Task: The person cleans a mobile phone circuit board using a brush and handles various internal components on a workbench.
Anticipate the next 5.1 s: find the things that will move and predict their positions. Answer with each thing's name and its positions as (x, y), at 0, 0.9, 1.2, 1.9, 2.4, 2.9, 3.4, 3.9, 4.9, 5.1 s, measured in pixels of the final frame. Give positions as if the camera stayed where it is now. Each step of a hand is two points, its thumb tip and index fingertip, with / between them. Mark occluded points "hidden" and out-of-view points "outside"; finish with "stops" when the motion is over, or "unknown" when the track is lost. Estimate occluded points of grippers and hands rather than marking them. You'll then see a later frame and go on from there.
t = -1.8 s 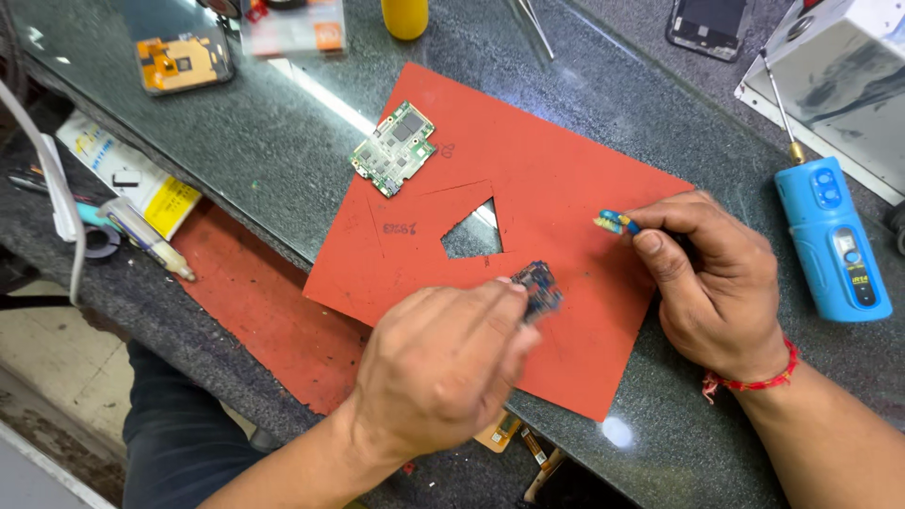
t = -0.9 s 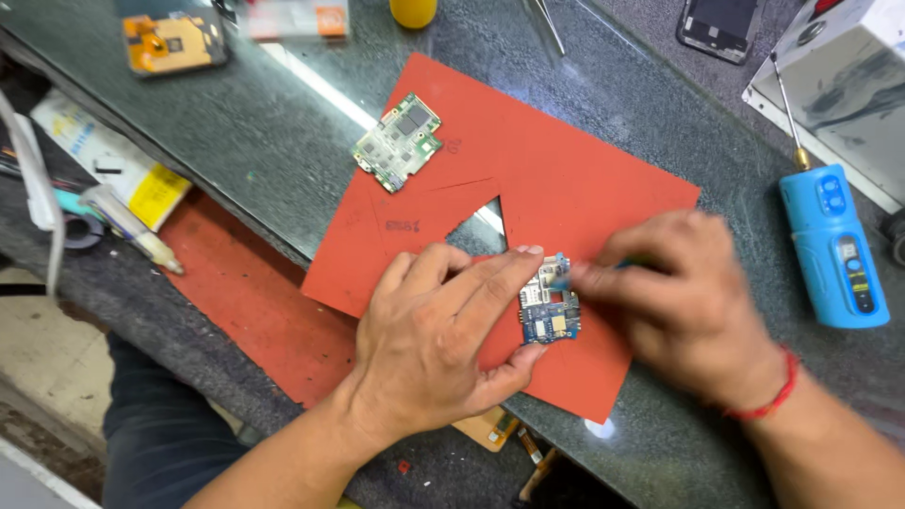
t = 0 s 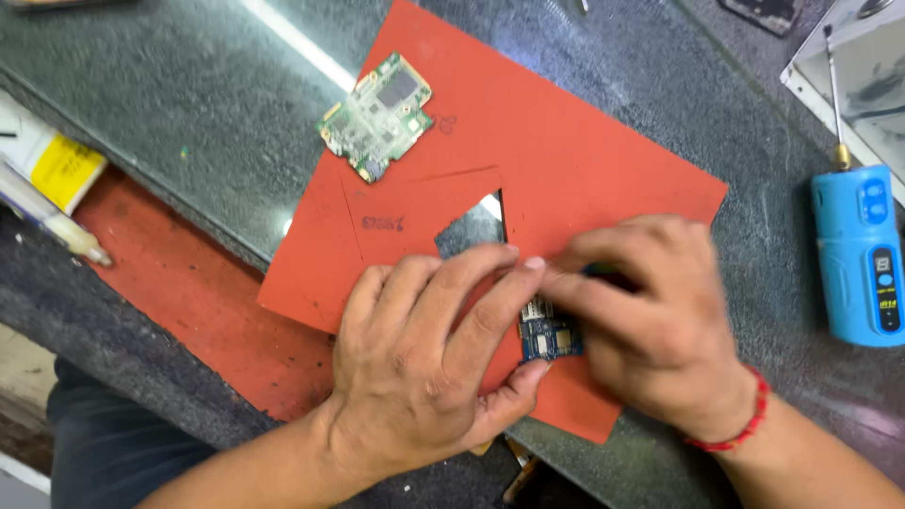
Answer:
blue phone circuit board: (549, 328) (535, 337) (541, 332) (556, 303) (558, 304) (556, 306) (557, 304) (561, 301) (553, 321) (552, 327)
blue, yellow and green toothbrush: (597, 271) (600, 287) (600, 292) (583, 294) (590, 298) (555, 339) (596, 327) (586, 289) (542, 341) (537, 336)
left hand: (536, 356)/(527, 257) (533, 365)/(521, 266) (524, 364)/(531, 268) (517, 354)/(533, 283) (519, 359)/(527, 294) (522, 361)/(532, 286) (524, 359)/(527, 296) (527, 356)/(528, 293) (535, 373)/(537, 275) (537, 377)/(534, 284)
right hand: (593, 289)/(551, 269) (587, 323)/(547, 303) (576, 333)/(547, 315) (605, 325)/(574, 312) (641, 310)/(594, 306) (617, 324)/(577, 316) (654, 316)/(618, 312) (621, 308)/(591, 301) (590, 345)/(573, 329) (589, 342)/(575, 332)

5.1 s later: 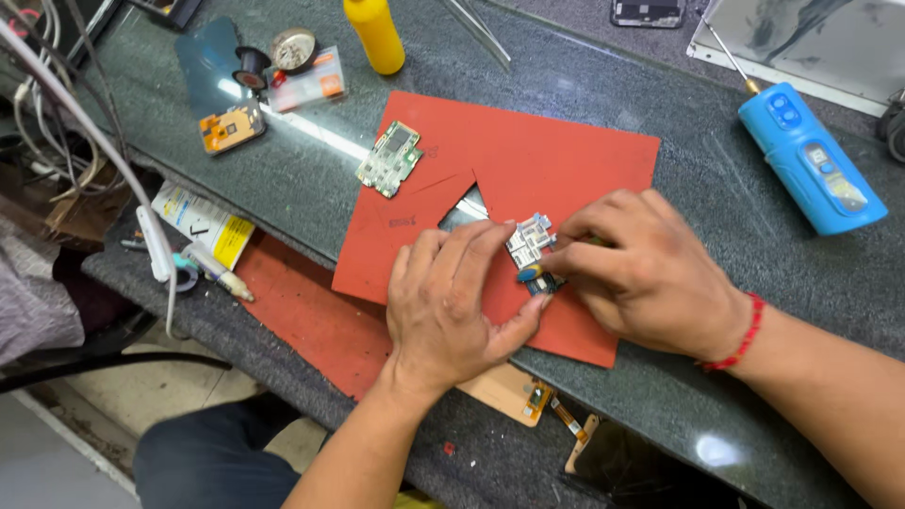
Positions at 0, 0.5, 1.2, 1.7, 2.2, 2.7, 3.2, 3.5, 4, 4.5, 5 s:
blue phone circuit board: (534, 253) (541, 258) (539, 254) (549, 275) (547, 291) (541, 238) (547, 233) (558, 238) stops
blue, yellow and green toothbrush: (536, 271) (539, 261) (542, 241) (553, 228) (558, 236) (542, 259) (546, 256) (587, 236) (600, 225) (575, 206) (598, 217)
left hand: (541, 299)/(508, 221) (536, 307)/(511, 257) (535, 306)/(514, 265) (542, 307)/(507, 241) (525, 310)/(511, 252) (533, 292)/(522, 204) (510, 276)/(528, 253) (519, 286)/(533, 269) (512, 290)/(528, 265) (517, 295)/(531, 265) (518, 293)/(527, 273)
right hand: (580, 269)/(561, 258) (582, 249)/(563, 244) (580, 250)/(564, 233) (572, 238)/(568, 224) (580, 251)/(571, 234) (584, 250)/(569, 238) (592, 246)/(568, 225) (619, 252)/(595, 234) (630, 239)/(605, 227) (597, 227)/(573, 211) (618, 235)/(594, 213)

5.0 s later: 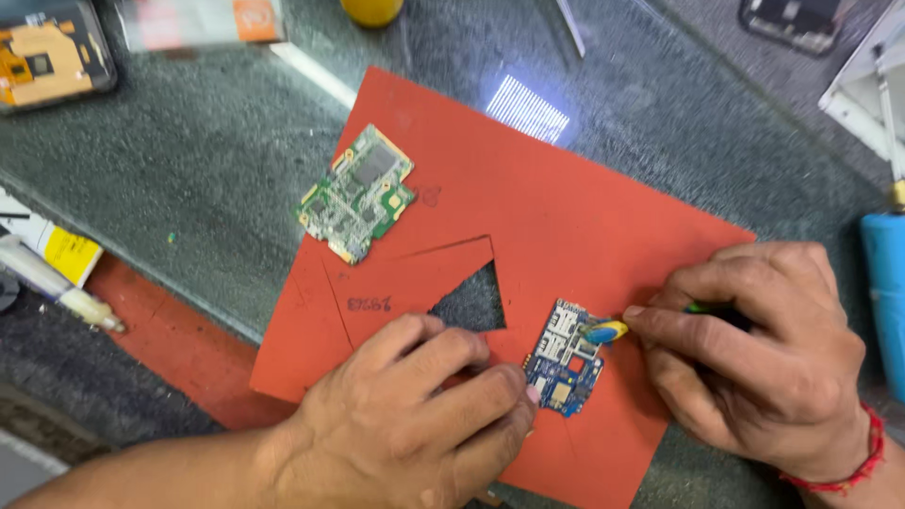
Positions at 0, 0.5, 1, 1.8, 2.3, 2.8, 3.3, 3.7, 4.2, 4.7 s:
blue phone circuit board: (567, 358) (563, 349) (554, 354) (552, 364) (588, 286) (586, 281) (586, 295) (556, 299) (559, 311) (542, 340)
blue, yellow and green toothbrush: (617, 329) (595, 332) (569, 356) (635, 287) (608, 303) (605, 296) (632, 268) (542, 304) (574, 295) (586, 355)
left hand: (494, 434)/(511, 410) (495, 421)/(506, 406) (505, 421)/(502, 416) (548, 423)/(567, 286) (540, 327)/(590, 241) (540, 328)/(572, 246) (533, 341)/(562, 268) (531, 347)/(593, 253) (530, 361)/(552, 266) (497, 377)/(501, 309)
right hand: (635, 358)/(616, 331) (630, 353)/(609, 330) (621, 363)/(605, 340) (653, 303)/(652, 281) (655, 306)/(649, 291) (647, 307)/(643, 288) (637, 308)/(633, 284) (604, 317)/(589, 293) (606, 326)/(586, 317) (609, 402)/(587, 368)

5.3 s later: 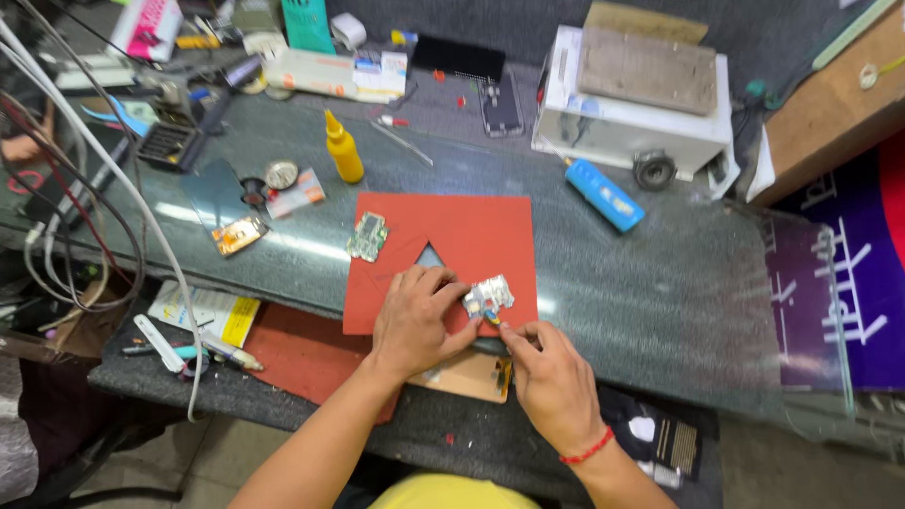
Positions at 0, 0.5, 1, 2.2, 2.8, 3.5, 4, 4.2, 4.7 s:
blue phone circuit board: (488, 298) (479, 289) (465, 287) (472, 288) (477, 294) (480, 289) (479, 296) (476, 304) (486, 299)
blue, yellow and green toothbrush: (495, 321) (481, 302) (492, 295) (487, 299) (500, 295) (496, 289) (486, 304) (567, 302) (535, 303)
left hand: (475, 324)/(465, 292) (466, 324)/(465, 304) (454, 322)/(452, 307) (460, 330)/(461, 311) (464, 334)/(465, 313) (472, 330)/(465, 303) (477, 323)/(464, 288) (476, 315)/(466, 294) (478, 304)/(481, 297)
right hand: (515, 349)/(503, 325) (499, 326)/(486, 304) (518, 308)/(498, 289) (510, 299)/(505, 290) (508, 311)/(499, 304) (509, 306)/(501, 295) (517, 310)/(504, 300) (554, 301)/(552, 293) (543, 316)/(535, 300)

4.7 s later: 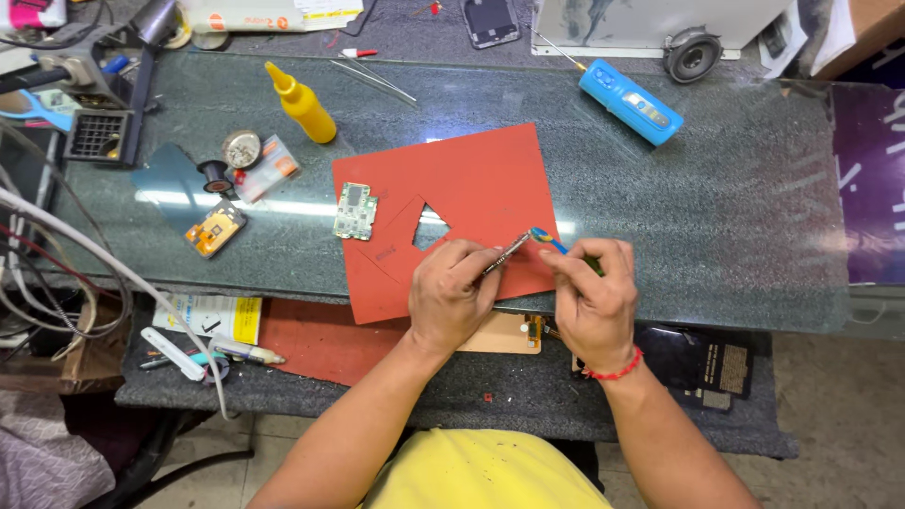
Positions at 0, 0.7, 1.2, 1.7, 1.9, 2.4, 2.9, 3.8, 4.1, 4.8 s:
blue, yellow and green toothbrush: (560, 247) (525, 254) (518, 261) (529, 251) (517, 263) (515, 257) (515, 247) (490, 272) (544, 254) (508, 267)
left hand: (497, 261)/(498, 254) (496, 257)/(496, 249) (502, 284)/(485, 245) (494, 284)/(487, 246) (494, 285)/(489, 243) (496, 288)/(490, 242) (495, 285)/(488, 241) (493, 289)/(484, 240) (491, 290)/(488, 249) (500, 291)/(487, 248)
right hand: (571, 260)/(559, 245) (551, 270)/(535, 255) (547, 272)/(525, 254) (561, 256)/(534, 252) (555, 257)/(535, 253) (549, 258)/(524, 255) (538, 257)/(519, 253) (528, 257)/(505, 257) (569, 266)/(546, 257) (543, 267)/(523, 255)

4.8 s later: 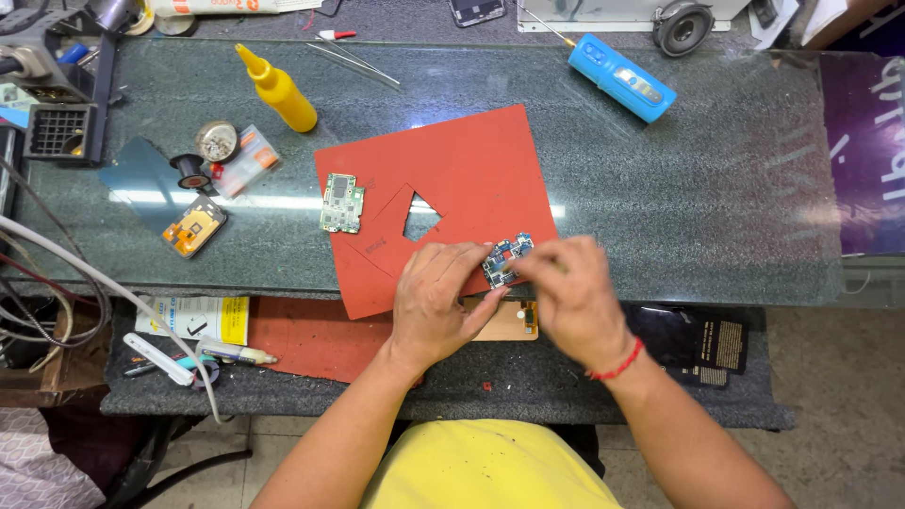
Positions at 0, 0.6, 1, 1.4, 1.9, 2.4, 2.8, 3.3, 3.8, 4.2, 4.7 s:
blue, yellow and green toothbrush: (508, 264) (534, 242) (510, 240) (535, 223) (560, 206) (559, 226) (563, 225) (544, 238) (534, 238) (524, 238) (507, 238)
left hand: (499, 290)/(486, 246) (497, 299)/(487, 256) (489, 291)/(473, 247) (479, 283)/(479, 250) (485, 291)/(479, 267) (484, 286)/(480, 263) (482, 287)/(478, 263) (484, 287)/(480, 263) (495, 286)/(489, 266) (480, 283)/(475, 253) (478, 276)/(476, 242)
right hand: (544, 264)/(523, 252) (560, 263)/(536, 249) (538, 253)/(521, 247) (543, 234)/(533, 230) (558, 202)/(548, 194) (569, 218)/(560, 209) (569, 221)/(564, 214) (562, 234)/(555, 229) (515, 240)/(507, 237) (548, 255)/(537, 246) (536, 248)/(513, 239)

